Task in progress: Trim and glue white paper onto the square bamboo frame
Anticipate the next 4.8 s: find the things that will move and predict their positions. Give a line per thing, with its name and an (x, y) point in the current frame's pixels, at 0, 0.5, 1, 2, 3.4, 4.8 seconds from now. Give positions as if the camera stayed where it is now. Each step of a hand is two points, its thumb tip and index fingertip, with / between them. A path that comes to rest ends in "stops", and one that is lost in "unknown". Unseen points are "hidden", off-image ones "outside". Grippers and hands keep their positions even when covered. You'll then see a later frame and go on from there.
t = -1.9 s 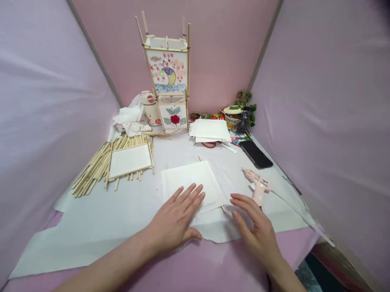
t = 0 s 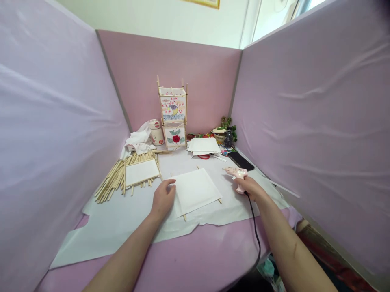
white paper-covered bamboo frame: (196, 191) (196, 191) (196, 191) (196, 191) (190, 190) (177, 183)
pink hot glue gun: (238, 174) (236, 180) (236, 181) stops
red-handled scissors: (204, 156) (204, 156) (199, 155) (187, 157) (209, 179) (226, 252)
left hand: (174, 186)/(176, 182) (174, 187)/(177, 183) (173, 187)/(177, 185) (172, 185)/(173, 179) (182, 183)/(183, 175) (161, 195)/(165, 187)
right hand: (233, 180)/(234, 179) (234, 186)/(238, 186) (202, 160)/(198, 156) (192, 159)/(190, 161) (201, 193)/(198, 184) (222, 273)/(229, 280)

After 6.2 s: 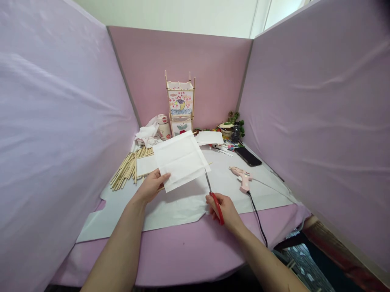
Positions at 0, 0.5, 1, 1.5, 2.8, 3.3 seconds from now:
white paper-covered bamboo frame: (181, 161) (181, 161) (180, 161) (179, 160) (192, 178) (197, 182)
red-handled scissors: (212, 195) (212, 195) (212, 195) (213, 196) (233, 188) (224, 195)
left hand: (173, 173)/(173, 170) (173, 173)/(173, 170) (173, 174)/(172, 170) (172, 173)/(171, 169) (176, 185)/(179, 180) (177, 173)/(181, 174)
right hand: (207, 195)/(208, 205) (207, 195)/(209, 206) (207, 196)/(212, 208) (207, 196)/(213, 209) (219, 196)/(225, 197) (210, 201)/(217, 202)

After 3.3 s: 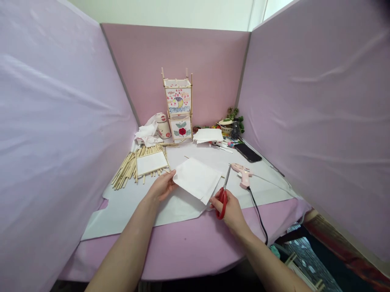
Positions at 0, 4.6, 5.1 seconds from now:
white paper-covered bamboo frame: (197, 179) (210, 168) (210, 168)
red-handled scissors: (224, 191) (210, 201) (210, 199)
right hand: (210, 197)/(217, 198) (208, 199)/(209, 217) (206, 198)/(209, 215)

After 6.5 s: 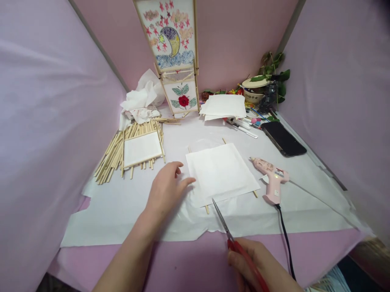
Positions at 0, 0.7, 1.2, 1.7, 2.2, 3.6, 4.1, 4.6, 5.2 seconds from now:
white paper-covered bamboo frame: (222, 173) (222, 173) (221, 174) (221, 178) (222, 179) (206, 176) (199, 184) stops
red-handled scissors: (232, 239) (252, 225) (234, 216) (232, 209) (232, 211) (262, 239) (252, 243) (242, 248) (241, 245)
left hand: (196, 180)/(190, 172) (203, 200)/(206, 202) (202, 196)/(205, 201) (203, 199)/(206, 204) (202, 196)/(204, 202) (193, 206)/(200, 192) (196, 210)/(196, 201) (206, 209)/(211, 191) unknown
right hand: (221, 252)/(230, 271) (250, 244)/(257, 233) (245, 225)/(248, 222) (242, 216)/(245, 215) (243, 214)/(247, 217) (260, 270)/(255, 255) unknown

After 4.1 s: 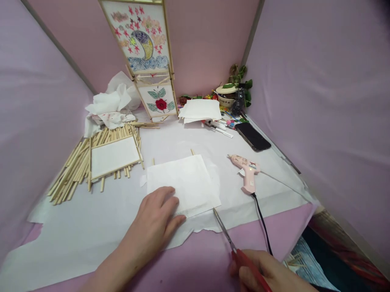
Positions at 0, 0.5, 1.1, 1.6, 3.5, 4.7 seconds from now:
white paper-covered bamboo frame: (182, 186) (179, 186) (179, 186) (179, 186) (199, 180) (199, 182)
red-handled scissors: (235, 234) (226, 240) (225, 238) (227, 236) (231, 264) (219, 250)
left hand: (180, 213)/(180, 204) (191, 211)/(194, 191) unknown

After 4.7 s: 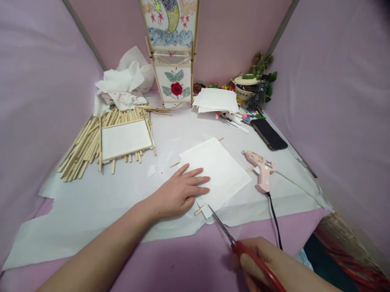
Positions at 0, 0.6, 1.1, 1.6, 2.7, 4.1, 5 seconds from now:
red-handled scissors: (235, 243) (236, 242) (237, 241) (236, 239) (247, 254) (234, 219) (247, 222)
small white paper scrap: hidden (206, 212) (206, 212) hidden hidden hidden (152, 169)

